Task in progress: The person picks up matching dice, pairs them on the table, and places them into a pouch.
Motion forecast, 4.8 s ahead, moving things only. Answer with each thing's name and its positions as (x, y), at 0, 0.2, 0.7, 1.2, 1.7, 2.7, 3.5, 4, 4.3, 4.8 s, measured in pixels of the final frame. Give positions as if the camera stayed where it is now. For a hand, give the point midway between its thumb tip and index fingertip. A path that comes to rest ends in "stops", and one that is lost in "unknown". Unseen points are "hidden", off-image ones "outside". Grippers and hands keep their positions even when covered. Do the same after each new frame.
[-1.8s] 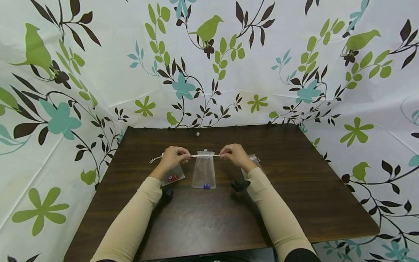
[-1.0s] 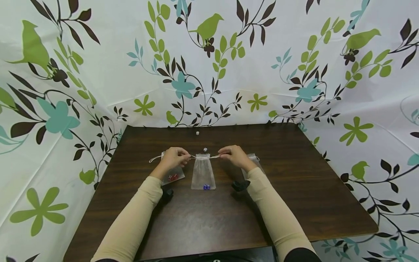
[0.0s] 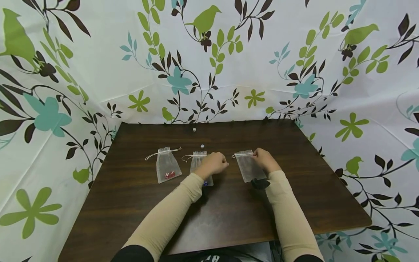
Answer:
sheer white drawstring pouch: (248, 166) (248, 166) (247, 166) (246, 158) (240, 154) (237, 162) (236, 162) (235, 163) stops
left hand: (226, 166) (230, 170) (233, 169) (235, 164) (232, 157) (225, 172) (222, 162) (228, 161) stops
right hand: (252, 157) (258, 165) (254, 168) (252, 162) (248, 158) (242, 169) (241, 170) (241, 170) (241, 161) (239, 164)

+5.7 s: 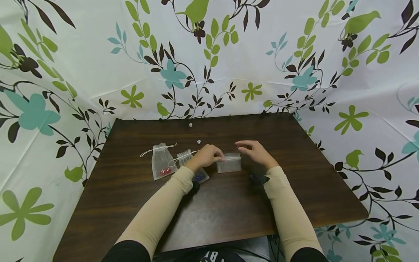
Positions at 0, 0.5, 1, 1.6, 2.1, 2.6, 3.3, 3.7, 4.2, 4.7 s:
sheer white drawstring pouch: (229, 163) (229, 165) (227, 168) (221, 170) (221, 170) (223, 167) (224, 168) (224, 168) (224, 169) (223, 172)
small white die: (198, 142) (198, 142) (198, 142) (198, 142) (201, 141) (219, 135) (229, 138) stops
left hand: (223, 162) (224, 165) (222, 167) (217, 168) (216, 170) (218, 165) (219, 166) (219, 167) (219, 170) (219, 172)
right hand: (236, 148) (227, 135) (210, 133) (196, 140) (198, 141) (216, 134) (227, 138) (224, 130) (210, 121) (198, 120)

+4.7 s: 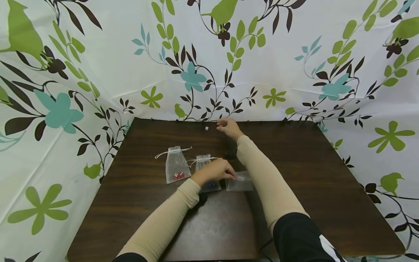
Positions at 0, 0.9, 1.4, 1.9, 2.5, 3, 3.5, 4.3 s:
small white die: (207, 128) (206, 129) (206, 129) (211, 128) (230, 128) (248, 136) (250, 146) (250, 146)
right hand: (215, 124) (206, 127) (204, 127) (208, 127) (228, 126) (246, 135) (248, 145) (247, 146)

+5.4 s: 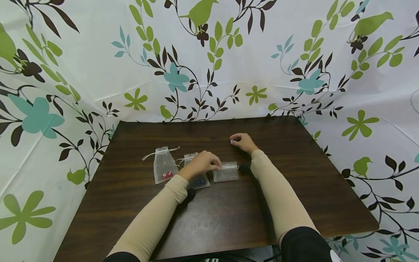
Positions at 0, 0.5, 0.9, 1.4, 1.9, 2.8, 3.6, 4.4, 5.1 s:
small white die: (232, 142) (232, 140) (233, 138) (232, 139) (231, 143) (231, 156) (229, 173) stops
right hand: (229, 141) (230, 139) (230, 137) (230, 138) (229, 141) (227, 156) (235, 142) stops

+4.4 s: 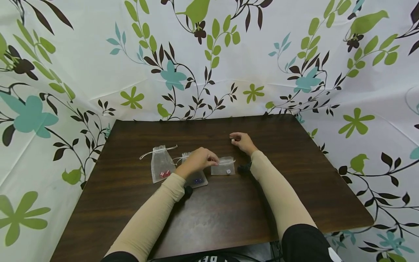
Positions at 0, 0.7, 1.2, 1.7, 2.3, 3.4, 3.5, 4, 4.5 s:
small white die: (232, 140) (233, 141) (232, 141) (230, 144) (227, 158) (219, 167) (219, 167) (218, 171) (218, 178)
left hand: (217, 166) (217, 166) (217, 167) (216, 167) (215, 166) (216, 165) (215, 164) (214, 155) (210, 151)
right hand: (230, 139) (230, 140) (230, 141) (226, 143) (222, 159) (222, 161) (224, 163) (230, 158) (232, 152)

